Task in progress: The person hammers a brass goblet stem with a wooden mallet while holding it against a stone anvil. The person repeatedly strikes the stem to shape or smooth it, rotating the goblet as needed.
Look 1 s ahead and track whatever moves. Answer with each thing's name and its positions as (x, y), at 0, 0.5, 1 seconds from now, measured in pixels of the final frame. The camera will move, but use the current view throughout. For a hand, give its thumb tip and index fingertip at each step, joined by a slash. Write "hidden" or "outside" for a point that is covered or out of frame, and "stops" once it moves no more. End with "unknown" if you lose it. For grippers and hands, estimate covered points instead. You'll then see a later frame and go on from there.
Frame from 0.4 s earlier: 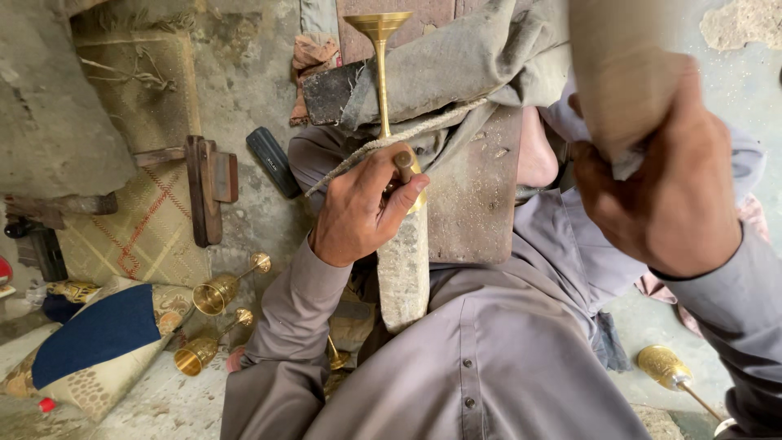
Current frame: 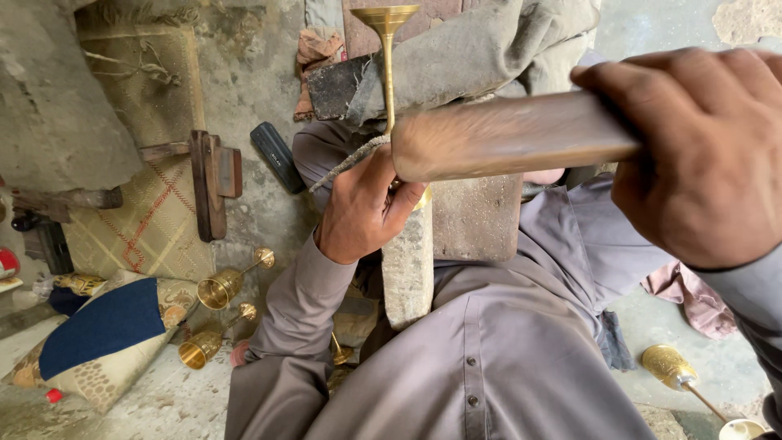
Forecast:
wooden mallet: (538, 132) (525, 128) (521, 121)
right hand: (625, 137)/(593, 64) (610, 139)/(585, 70) (604, 137)/(579, 68)

